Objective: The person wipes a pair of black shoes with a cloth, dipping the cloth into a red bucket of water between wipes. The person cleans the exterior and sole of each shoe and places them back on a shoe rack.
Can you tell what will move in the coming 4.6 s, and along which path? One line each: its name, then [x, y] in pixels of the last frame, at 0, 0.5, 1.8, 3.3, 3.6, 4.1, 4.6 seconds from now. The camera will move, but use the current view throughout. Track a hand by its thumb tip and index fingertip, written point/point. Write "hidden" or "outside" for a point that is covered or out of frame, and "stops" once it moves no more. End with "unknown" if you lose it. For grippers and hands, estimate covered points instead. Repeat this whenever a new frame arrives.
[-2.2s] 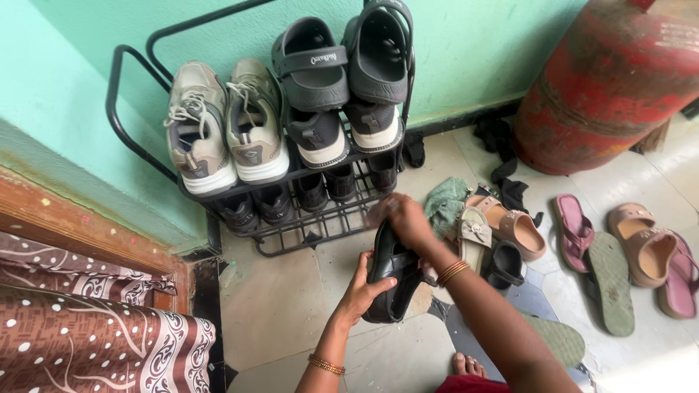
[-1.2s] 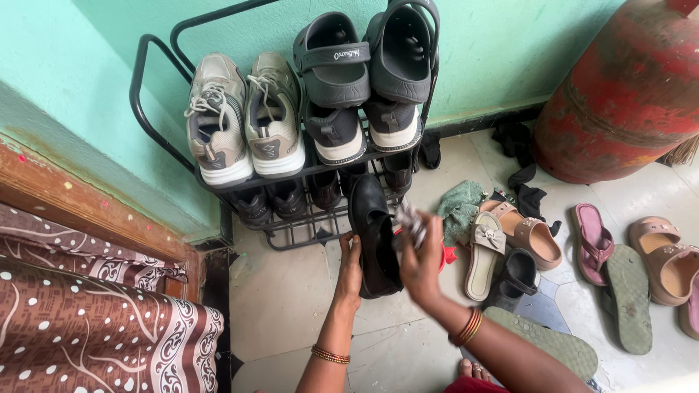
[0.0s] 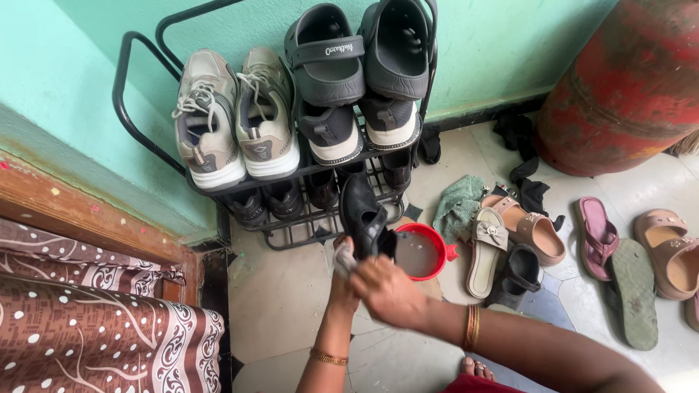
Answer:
black strap shoe: [364, 221] [380, 253] [357, 243] [400, 275] [396, 275] [401, 275] [397, 257]
small pinkish-grey cloth: [345, 257] [409, 223] [414, 251] hidden hidden hidden hidden
left hand: [348, 238]/[362, 243] [362, 253]/[390, 253] [333, 254]/[358, 242] [370, 233]/[370, 213] [375, 228]/[372, 227] [384, 228]/[381, 223] [392, 225]/[389, 222]
right hand: [367, 291]/[362, 283] [417, 259]/[406, 256] [426, 246]/[415, 244] [398, 242]/[395, 233] [392, 245]/[393, 238] [396, 236]/[409, 237] [395, 232]/[399, 226]

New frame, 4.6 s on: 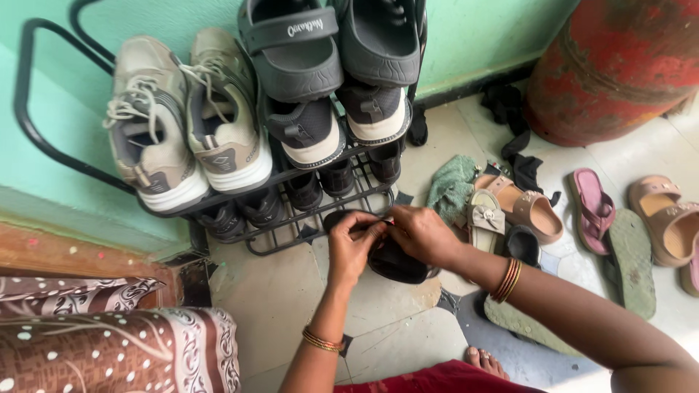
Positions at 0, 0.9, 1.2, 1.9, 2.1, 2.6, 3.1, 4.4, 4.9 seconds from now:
black strap shoe: [393, 258] [390, 256] [389, 205] [374, 236] [379, 238] [386, 229] [404, 248] [348, 233] [377, 196]
green cloth: [452, 188] [452, 188] [452, 188] [452, 188] [447, 181] [452, 213] [406, 173] [375, 250] [390, 260]
left hand: [385, 222]/[381, 220] [397, 240]/[380, 214] [367, 233]/[364, 264] [369, 242]/[375, 223] [361, 233]/[382, 230] [364, 225]/[381, 221] [376, 240]/[408, 237] [330, 233]/[358, 228] [351, 197]/[371, 201]
right hand: [389, 230]/[393, 222] [424, 243]/[409, 220] [442, 219]/[437, 201] [458, 218]/[443, 203] [452, 216]/[441, 204] [465, 212]/[456, 196] [418, 175]/[411, 173] [401, 255]/[387, 241] [391, 267]/[395, 236]

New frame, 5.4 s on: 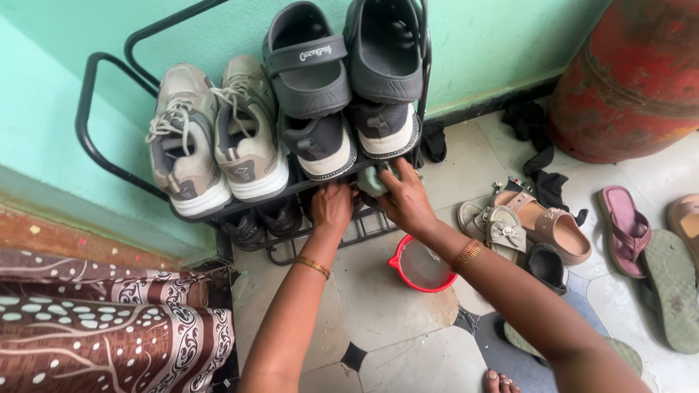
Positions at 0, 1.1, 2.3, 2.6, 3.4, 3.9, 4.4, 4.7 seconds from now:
black strap shoe: [371, 194] hidden [361, 182] stops
black strap shoe: [546, 269] [546, 269] [543, 274] [460, 240] [319, 238] [305, 253] [311, 272] [311, 277]
green cloth: [374, 179] [388, 162] [424, 229] [401, 255] [348, 250] [318, 281] [305, 359] [305, 359]
left hand: [355, 191]/[346, 194] [370, 187]/[364, 175] [392, 217]/[399, 209] [354, 236]/[371, 217] [310, 269]/[343, 240] [304, 279]/[328, 250] [313, 287]/[333, 276] [313, 294]/[332, 275]
right hand: [379, 197]/[381, 177] [406, 165]/[403, 139] [550, 227]/[550, 223] [511, 226]/[512, 229] [379, 268]/[376, 276] [372, 238]/[367, 231] [424, 254]/[426, 239] [421, 253]/[428, 243]

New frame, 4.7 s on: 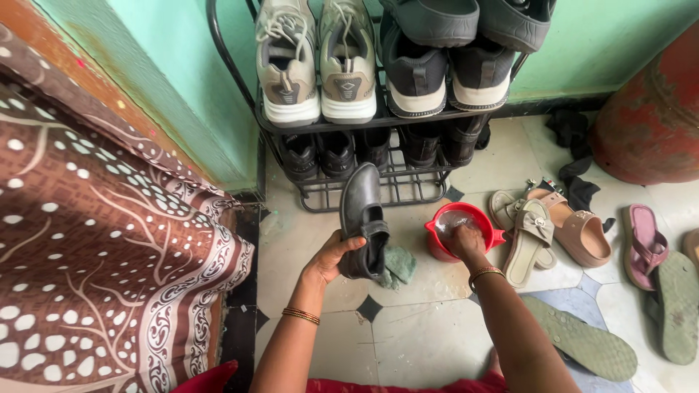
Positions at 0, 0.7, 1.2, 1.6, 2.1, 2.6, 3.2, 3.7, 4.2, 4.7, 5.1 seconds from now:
black strap shoe: [363, 222] [371, 222] [384, 219] [384, 217] [383, 219] [386, 221] [389, 224] [385, 225] [387, 221] [405, 234] [399, 238]
small pinkish-grey cloth: [450, 224] [450, 229] [459, 230] [463, 224] [466, 230] [460, 233] [460, 223] [460, 228] [451, 230] [405, 203] [387, 223]
left hand: [360, 238]/[371, 232] [349, 224]/[388, 227] [364, 218]/[400, 225] [363, 216]/[399, 223] [351, 213]/[399, 221] [352, 211]/[400, 221] [358, 214]/[402, 228] [356, 214]/[398, 228] [392, 243]/[394, 233] [419, 256]/[412, 215] [410, 260]/[407, 242]
right hand: [443, 239]/[451, 233] [444, 232]/[453, 230] [453, 227]/[456, 220] [461, 207]/[460, 217] [477, 192]/[465, 221] [460, 199]/[456, 217] [467, 213]/[460, 213] [467, 196]/[461, 217] [454, 212]/[456, 228] [425, 197]/[421, 191] [402, 231]/[382, 220]

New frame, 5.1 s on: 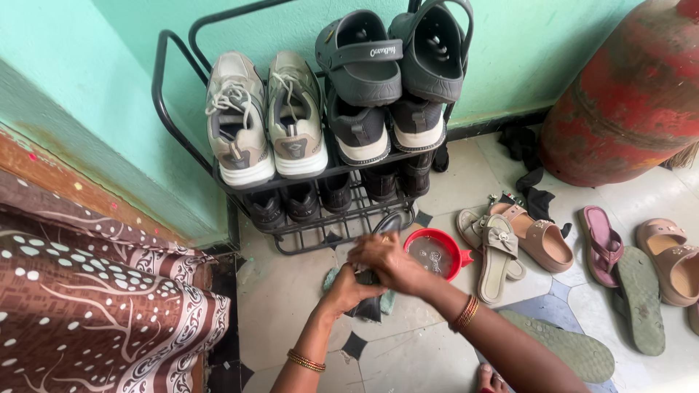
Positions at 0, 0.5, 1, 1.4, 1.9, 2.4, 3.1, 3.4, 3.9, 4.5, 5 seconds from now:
black strap shoe: [374, 273] [364, 259] [381, 279] [366, 254] [364, 245] [363, 247] [382, 280] [364, 246] [387, 290] [386, 287] [355, 248]
small pinkish-grey cloth: [360, 260] [375, 218] [408, 240] [382, 270] [373, 237] [409, 256] [379, 244] [385, 236] [415, 245] [414, 257] [386, 277]
left hand: [388, 291]/[385, 272] [344, 259]/[373, 257] [360, 263]/[391, 277] [333, 247]/[373, 249] [354, 246]/[376, 249] [362, 251]/[375, 247] [366, 262]/[391, 262] [345, 252]/[369, 247] [381, 271]/[382, 277] [371, 265]/[379, 280] [327, 252]/[348, 245]
right hand: [376, 265]/[355, 258] [387, 252]/[381, 228] [412, 201]/[405, 187] [384, 270]/[384, 251] [376, 256]/[373, 243] [371, 254]/[373, 244] [392, 238]/[388, 232] [392, 247]/[391, 229] [384, 268]/[374, 258] [375, 255]/[372, 254] [381, 288]/[381, 283]

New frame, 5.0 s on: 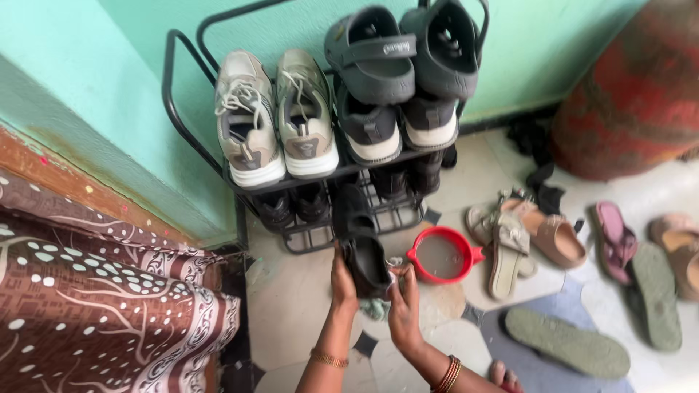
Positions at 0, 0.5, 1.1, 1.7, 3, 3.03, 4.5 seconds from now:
black strap shoe: [362, 241] [351, 227] [364, 235] [374, 239] [348, 255] [348, 255] [351, 243]
small pinkish-grey cloth: [393, 271] [362, 257] [377, 227] [384, 282] [455, 245] [451, 250] hidden
green cloth: [375, 308] [375, 308] [375, 308] [375, 308] [375, 308] [375, 308] [339, 238]
left hand: [333, 245]/[354, 238] [335, 244]/[365, 241] [351, 243]/[354, 219] [357, 239]/[360, 216] [323, 253]/[347, 250] [323, 253]/[347, 251] [328, 245]/[348, 234]
right hand: [389, 281]/[389, 276] [382, 276]/[373, 260] [373, 251]/[379, 225] [373, 303]/[383, 297] [455, 239]/[459, 234] [452, 244]/[457, 238] [371, 260]/[365, 241]

